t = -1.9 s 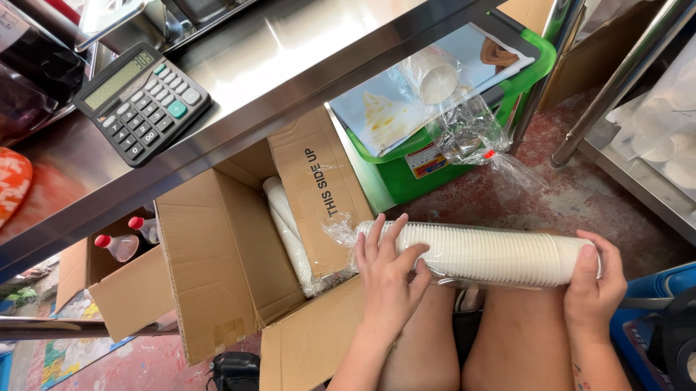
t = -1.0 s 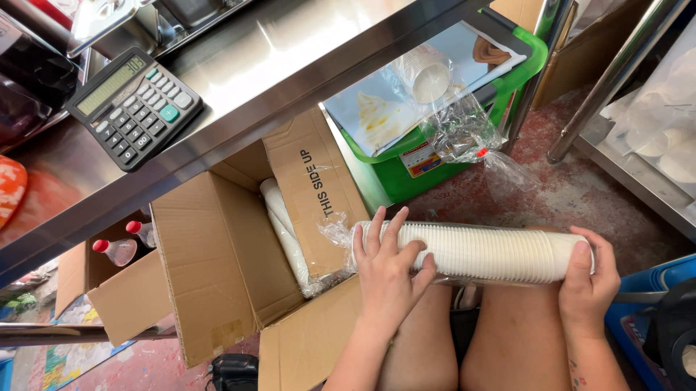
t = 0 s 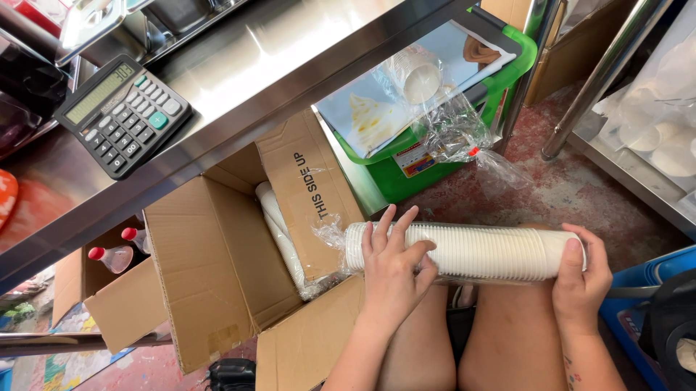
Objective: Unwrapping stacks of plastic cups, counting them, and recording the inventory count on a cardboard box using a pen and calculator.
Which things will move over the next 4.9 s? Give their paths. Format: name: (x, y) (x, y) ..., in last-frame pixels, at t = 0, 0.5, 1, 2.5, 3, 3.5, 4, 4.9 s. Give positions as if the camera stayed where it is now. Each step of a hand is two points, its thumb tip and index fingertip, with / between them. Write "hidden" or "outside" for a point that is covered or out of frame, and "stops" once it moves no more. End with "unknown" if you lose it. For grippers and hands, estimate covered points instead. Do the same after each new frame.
long wrapped stack of white cups: (465, 251) (465, 251) (464, 252) (463, 264) stops
left hand: (422, 257)/(431, 253) (438, 255)/(430, 254) (437, 259)/(446, 248) (457, 269)/(446, 266) (463, 272)/(447, 267) (458, 272)/(449, 267) (457, 273)/(462, 266) (477, 274)/(463, 268)

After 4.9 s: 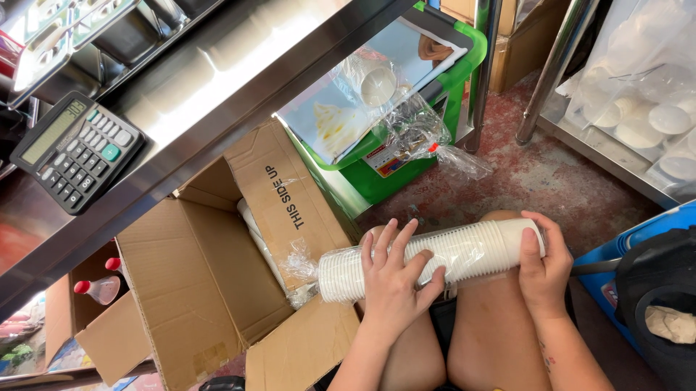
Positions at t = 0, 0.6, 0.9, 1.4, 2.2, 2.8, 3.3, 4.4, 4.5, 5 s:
left hand: (440, 264)/(428, 260) (440, 264)/(438, 255) (439, 265)/(444, 257) (447, 266)/(444, 257) (454, 265)/(455, 255) (455, 266)/(458, 259) (470, 261)/(457, 257) (488, 257)/(474, 252) (488, 257)/(473, 253) (486, 257)/(487, 247)

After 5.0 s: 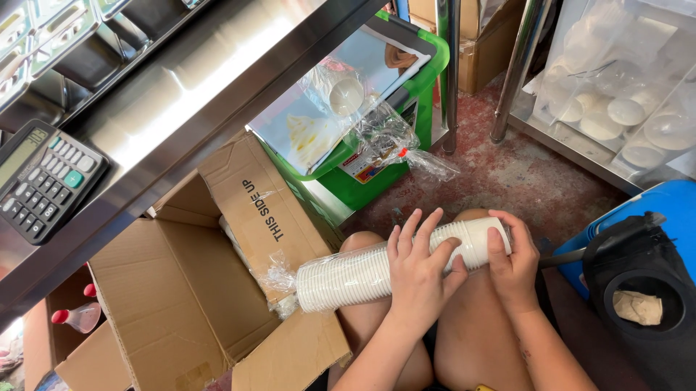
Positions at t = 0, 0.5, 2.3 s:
long wrapped stack of white cups: (405, 264) (411, 262) (198, 260)
left hand: (457, 256)/(456, 246) (430, 292)/(425, 230) (68, 212)/(2, 194)

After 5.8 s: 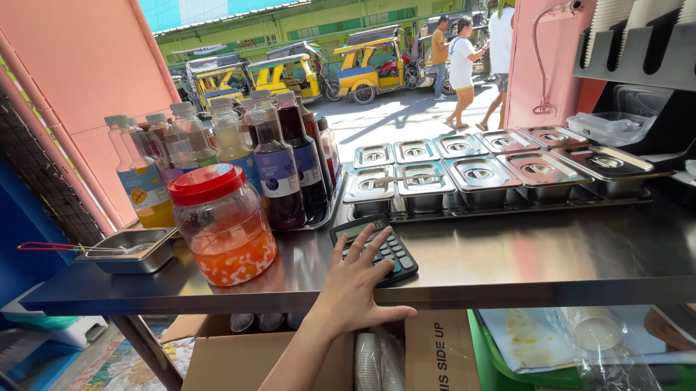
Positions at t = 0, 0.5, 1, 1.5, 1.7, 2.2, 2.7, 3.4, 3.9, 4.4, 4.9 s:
short stack of white cups in loose bag: (590, 327) (590, 327) (592, 328) outside outside outside outside outside stops
left hand: (414, 313)/(390, 274) outside/(400, 339) unknown

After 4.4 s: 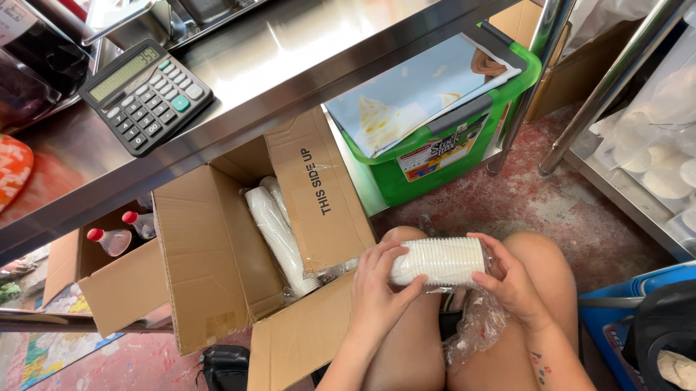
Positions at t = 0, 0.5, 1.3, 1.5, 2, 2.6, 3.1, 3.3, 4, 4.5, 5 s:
left hand: (424, 278)/(406, 253) (424, 278)/(406, 253) (434, 278)/(407, 251) (436, 278)/(408, 250) (442, 277)/(408, 250) (445, 277)/(408, 247) (451, 277)/(413, 246) (454, 278)/(413, 243) (463, 280)/(425, 244) (462, 278)/(423, 242) (472, 285)/(435, 252)
right hand: (473, 274)/(470, 237) (474, 274)/(471, 237) (471, 277)/(470, 238) (471, 278)/(470, 238) (471, 279)/(470, 239) (470, 280)/(470, 238) (467, 283)/(468, 239) (467, 286)/(467, 240) (465, 289)/(466, 241) stops

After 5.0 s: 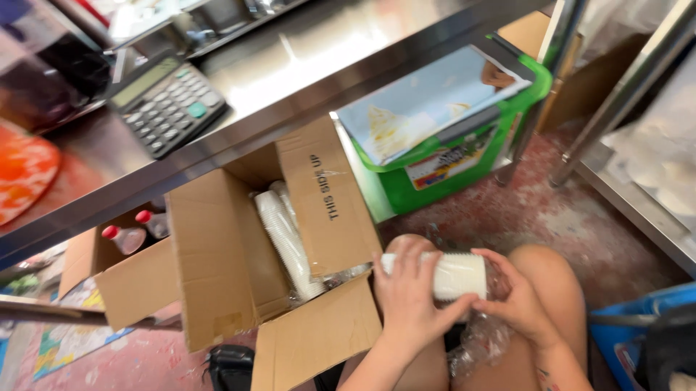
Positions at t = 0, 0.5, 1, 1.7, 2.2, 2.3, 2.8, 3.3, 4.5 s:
short stack of white cups in loose bag: (437, 276) (367, 288) (408, 299) (427, 277) stops
left hand: (475, 294)/(439, 260) (379, 285)/(346, 244) (373, 278)/(352, 264) (335, 267)/(309, 242) (381, 288)/(378, 283) (381, 288)/(378, 282) (382, 288)/(384, 283) (382, 287)/(380, 280) (389, 284)/(387, 275)
right hand: (471, 302)/(476, 252) (442, 297)/(420, 246) (445, 319)/(431, 275) (470, 288)/(470, 259) (466, 296)/(470, 264) (465, 297)/(470, 264) (464, 298)/(469, 264) stops

